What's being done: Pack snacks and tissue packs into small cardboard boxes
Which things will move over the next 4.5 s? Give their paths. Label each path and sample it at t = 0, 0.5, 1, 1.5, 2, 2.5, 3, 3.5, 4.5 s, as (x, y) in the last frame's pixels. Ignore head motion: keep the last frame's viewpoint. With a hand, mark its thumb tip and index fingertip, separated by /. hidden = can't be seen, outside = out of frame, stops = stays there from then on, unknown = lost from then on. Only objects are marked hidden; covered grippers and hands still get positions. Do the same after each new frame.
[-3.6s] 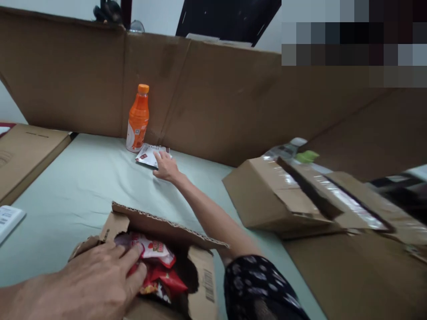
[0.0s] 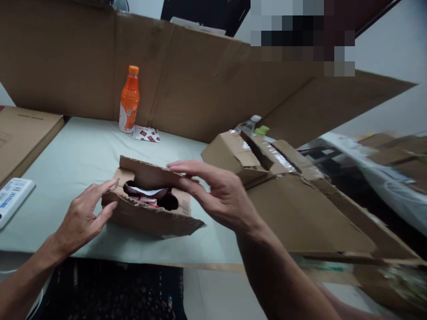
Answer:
small cardboard box: (155, 204) (143, 203) (141, 195) (270, 205) (268, 203) (268, 203) (268, 203) (268, 203) (223, 211)
left hand: (113, 200)/(118, 182) (114, 195)/(127, 179) (121, 189)/(132, 178) (166, 217)/(174, 204) (142, 206)/(149, 194) (125, 210)/(132, 195) (113, 173)/(115, 160) (126, 180)/(128, 173) (119, 197)/(119, 173)
right hand: (175, 178)/(160, 171) (171, 224)/(163, 196) (168, 229)/(158, 188) (280, 221)/(300, 201) (398, 214)/outside (185, 212)/(177, 202) (152, 187)/(150, 179) (150, 185)/(151, 173) (237, 209)/(226, 207)

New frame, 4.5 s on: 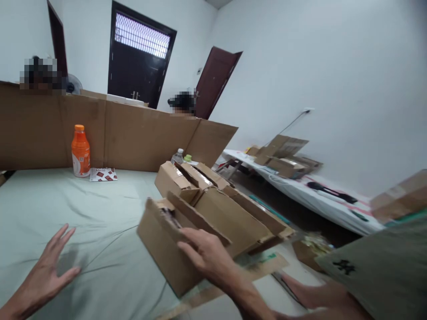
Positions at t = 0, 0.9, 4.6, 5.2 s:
small cardboard box: (175, 246) (106, 266) outside outside
small cardboard box: (175, 181) (175, 181) (171, 187) (124, 262)
bunch of red and white snack packets: hidden (89, 266) (108, 184) (108, 184)
left hand: (74, 262)/(73, 231) (69, 302)/(64, 230) (33, 210)/(10, 191) (95, 301)/(81, 225)
right hand: (180, 242)/(174, 242) (100, 272)/(101, 261) (174, 178)/(175, 177) (152, 283)/(147, 289)

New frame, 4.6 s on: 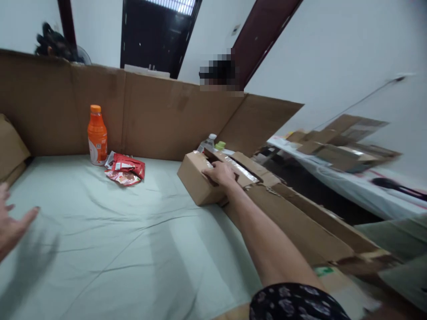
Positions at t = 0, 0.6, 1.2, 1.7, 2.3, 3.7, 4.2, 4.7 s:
small cardboard box: (200, 178) (153, 267) (154, 269) (112, 241) (113, 241) outside hidden hidden
small cardboard box: (300, 227) (300, 227) (300, 227) (300, 227) (300, 227) (300, 227) (300, 227) (268, 247)
white snack packet: hidden (161, 276) (140, 269) (129, 188) (124, 150) stops
large red snack packet: hidden (152, 289) (152, 289) (152, 289) (96, 251) (131, 192) stops
left hand: (48, 203)/(22, 181) (123, 313)/(102, 225) outside/(95, 237) (78, 285)/(43, 233) (80, 291)/(52, 234) outside unknown
right hand: (205, 167)/(206, 166) outside (172, 264)/(173, 283) unknown

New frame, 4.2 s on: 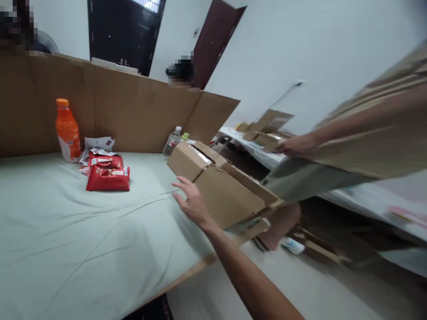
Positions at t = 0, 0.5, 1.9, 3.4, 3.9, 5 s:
small cardboard box: (227, 196) (216, 213) (98, 237) outside stops
small cardboard box: (189, 160) (189, 160) (189, 160) (189, 160) (189, 160) (189, 170)
bunch of white and orange snack packets: hidden hidden (126, 159) (111, 169) stops
right hand: (174, 192)/(170, 184) (224, 200)/(218, 195) (144, 167)/(146, 171) (142, 202)/(140, 199) (136, 179)/(135, 171) (190, 164)/(194, 162)

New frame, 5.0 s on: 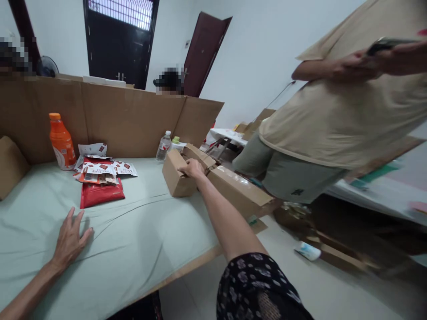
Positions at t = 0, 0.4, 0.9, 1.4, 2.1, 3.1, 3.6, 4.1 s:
small cardboard box: (179, 173) (159, 206) (143, 257) (143, 250) (98, 244) (83, 251) (82, 240) outside
bunch of white snack packets: hidden (159, 197) (159, 197) (128, 251) (130, 156) (98, 174) stops
red and orange snack packet: hidden hidden hidden hidden (99, 253) (98, 258) (113, 155) (125, 168)
left hand: (88, 226)/(84, 212) (102, 254)/(89, 219) (106, 302)/(92, 231) (103, 298)/(93, 233) (62, 286)/(42, 238) (56, 299)/(32, 244) (55, 296)/(27, 246) outside
right hand: (178, 167)/(182, 165) (177, 209)/(172, 211) (151, 252)/(133, 241) (146, 254)/(131, 248) (134, 156)/(132, 157) (97, 245)/(91, 256) (107, 167)/(102, 159) (116, 190)/(112, 184)

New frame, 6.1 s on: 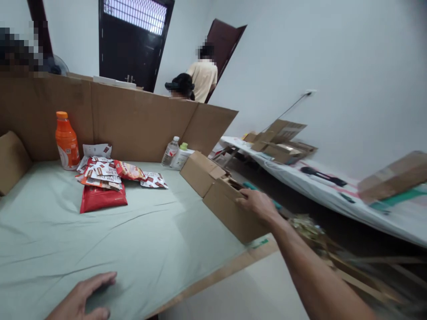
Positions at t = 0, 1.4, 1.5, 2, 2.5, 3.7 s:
small cardboard box: (234, 210) (137, 259) (136, 254) (127, 267) (122, 252) (117, 269)
purple tissue pack: hidden (149, 248) (150, 252) (153, 253) (179, 183) hidden
purple tissue pack: hidden (118, 257) (118, 257) (118, 257) (118, 257) (124, 227)
left hand: (101, 308)/(110, 274) (103, 280)/(95, 222) (105, 284)/(95, 222) (104, 287)/(98, 225) (86, 282)/(79, 229) (93, 294)/(85, 229)
right hand: (240, 200)/(236, 201) (142, 262)/(124, 234) (140, 267)/(124, 237) (148, 263)/(129, 241) (178, 178)/(177, 161) (153, 224)/(138, 194)

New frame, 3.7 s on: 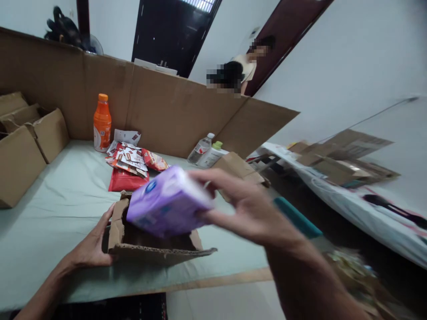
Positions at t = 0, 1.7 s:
small cardboard box: (153, 238) (70, 138)
purple tissue pack: (170, 203) (181, 188)
left hand: (121, 255)/(115, 202) (88, 160)/(56, 151)
right hand: (193, 207)/(181, 177) (189, 188)/(197, 181)

